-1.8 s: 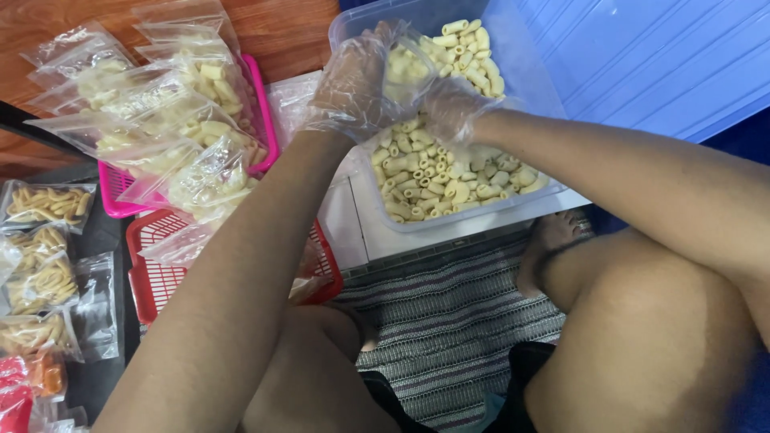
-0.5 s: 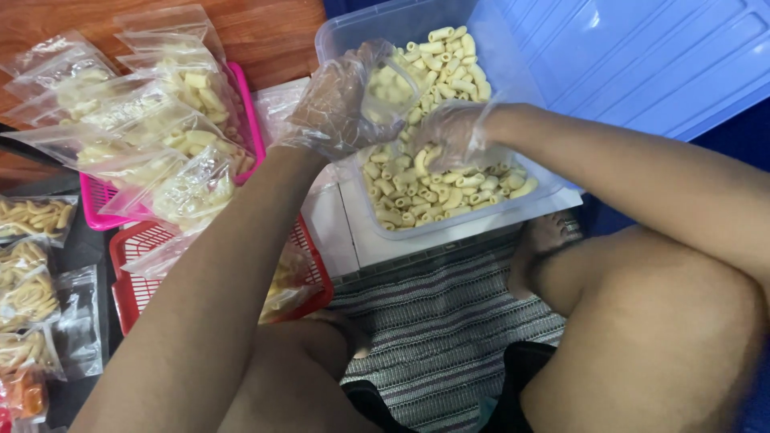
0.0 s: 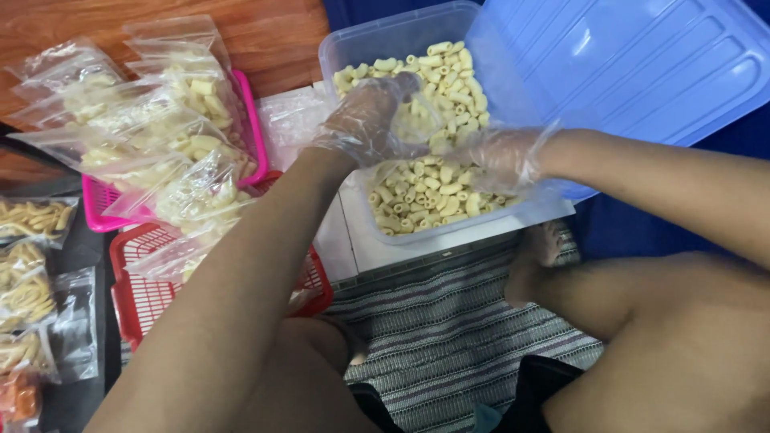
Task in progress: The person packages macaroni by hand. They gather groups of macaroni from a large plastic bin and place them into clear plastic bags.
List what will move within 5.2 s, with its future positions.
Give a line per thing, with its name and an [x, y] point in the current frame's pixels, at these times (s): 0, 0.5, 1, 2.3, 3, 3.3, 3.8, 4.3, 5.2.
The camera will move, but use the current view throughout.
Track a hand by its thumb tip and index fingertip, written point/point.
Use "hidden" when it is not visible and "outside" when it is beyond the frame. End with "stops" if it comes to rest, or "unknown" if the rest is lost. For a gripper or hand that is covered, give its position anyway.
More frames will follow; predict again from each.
handful of macaroni: hidden [449, 162] [458, 89] hidden hidden hidden hidden hidden hidden
handful of macaroni: hidden hidden hidden [444, 136] [446, 70] hidden hidden hidden hidden
left hand: [427, 152]/[417, 93] [431, 152]/[403, 71] [430, 150]/[406, 78] [425, 150]/[396, 76] [426, 149]/[410, 82] [425, 151]/[407, 83] [424, 151]/[403, 82] [423, 153]/[404, 79] [422, 149]/[392, 95]
right hand: [485, 186]/[430, 160] [463, 179]/[447, 165] [459, 95]/[470, 109] [451, 143]/[456, 150] [452, 81]/[446, 84] [461, 189]/[444, 163] [448, 152]/[454, 154] [425, 89]/[414, 82] [443, 194]/[428, 165]

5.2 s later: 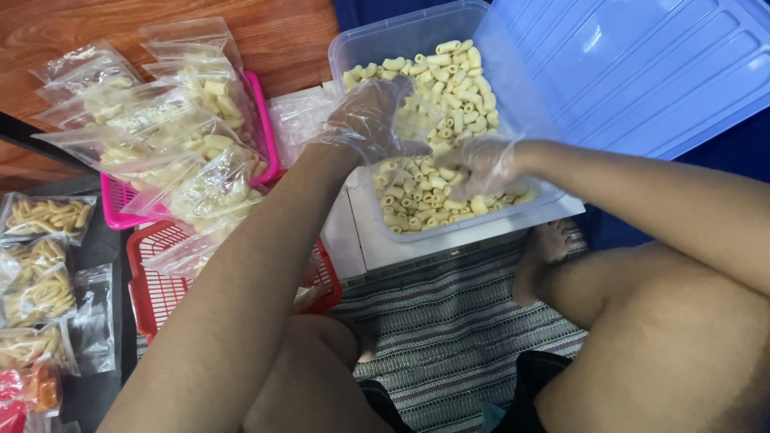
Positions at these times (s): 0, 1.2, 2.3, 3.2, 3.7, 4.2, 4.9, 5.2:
handful of macaroni: [455, 176] [445, 87] hidden hidden hidden hidden hidden hidden
handful of macaroni: hidden hidden hidden [462, 171] [458, 145] [428, 101] hidden hidden
left hand: [429, 149]/[400, 95] [431, 158]/[412, 86] [428, 157]/[403, 85] [430, 157]/[411, 83] [430, 160]/[412, 86] [431, 157]/[409, 80] [427, 158]/[405, 87] [427, 161]/[408, 91]
right hand: [450, 193]/[435, 165] [434, 93]/[426, 83] [468, 188]/[455, 165] [467, 182]/[462, 175] [455, 152]/[457, 151] [441, 95]/[443, 91] [479, 178]/[462, 164] [478, 155]/[468, 157]

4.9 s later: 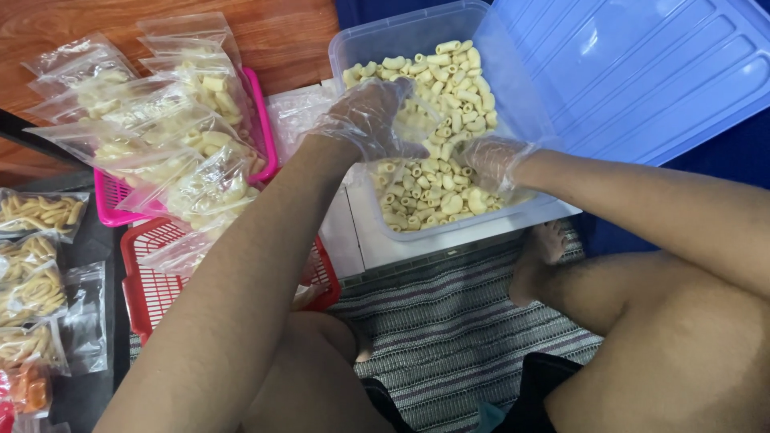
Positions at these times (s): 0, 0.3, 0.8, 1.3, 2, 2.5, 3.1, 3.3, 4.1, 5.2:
clear plastic zip bag: [415, 120] [418, 121] [417, 121] [417, 119] [426, 120] [435, 121] [420, 125] [421, 121] [429, 90] [427, 121]
handful of macaroni: hidden [460, 150] [446, 80] [422, 82] hidden hidden hidden hidden hidden hidden
left hand: [427, 158]/[406, 87] [427, 160]/[408, 91] [428, 158]/[406, 84] [431, 157]/[407, 90] [408, 58]/[406, 61] [415, 91]/[415, 85] [407, 106]/[417, 98] [401, 84]/[399, 70] [469, 130]/[422, 29] [444, 163]/[436, 69]
right hand: [477, 179]/[461, 165] [476, 156]/[466, 158] [443, 89]/[433, 66] [426, 81]/[419, 66] [430, 109]/[426, 97] [442, 86]/[442, 82] [422, 108]/[427, 109] [427, 103]/[431, 103] [431, 105]/[413, 95] [447, 194]/[434, 172]

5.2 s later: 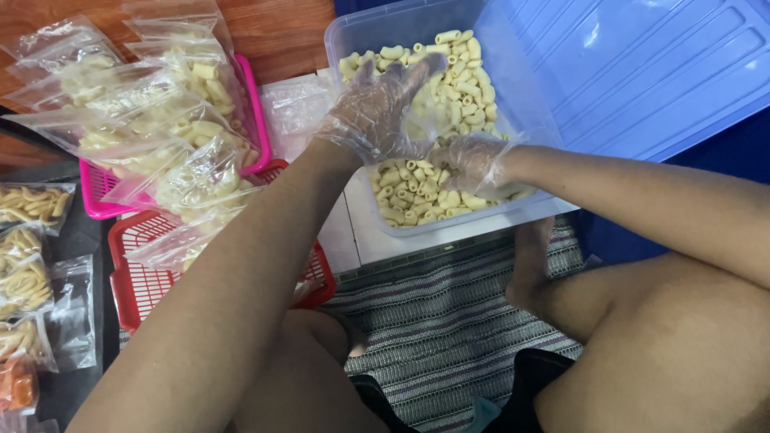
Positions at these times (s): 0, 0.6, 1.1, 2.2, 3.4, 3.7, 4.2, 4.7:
clear plastic zip bag: [425, 111] [424, 114] [428, 114] [421, 103] [412, 113] [413, 118] [429, 84] [426, 101]
left hand: [442, 155]/[435, 57] [423, 148]/[437, 111] [425, 157]/[437, 71] [435, 144]/[411, 47] [399, 88]/[407, 76] [408, 86]/[414, 78] [467, 144]/[420, 33] [440, 135]/[420, 59]
right hand: [444, 186]/[431, 164] [443, 156]/[444, 162] [466, 141]/[456, 138] [421, 87]/[424, 69] [440, 103]/[440, 96] [441, 120]/[440, 122] [423, 106]/[421, 100] [477, 149]/[449, 106]

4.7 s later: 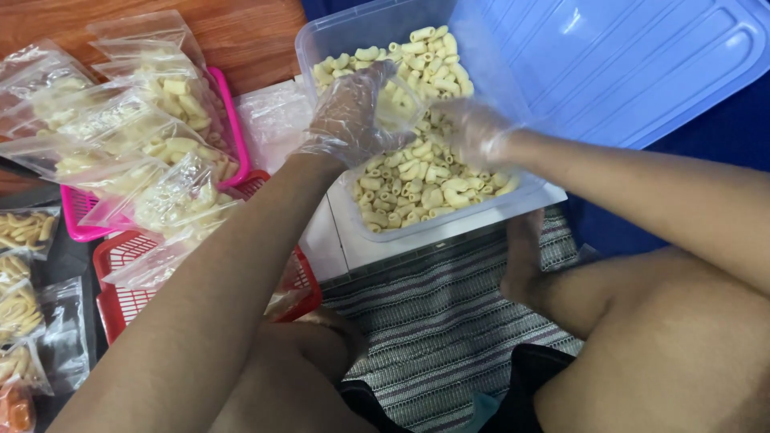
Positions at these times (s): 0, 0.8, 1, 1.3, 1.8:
left hand: [415, 138]/[389, 62] [414, 150]/[395, 65] stops
right hand: [454, 148]/[424, 106] [455, 169]/[435, 159] [454, 173]/[434, 166] [454, 176]/[450, 180] [451, 165]/[438, 168]

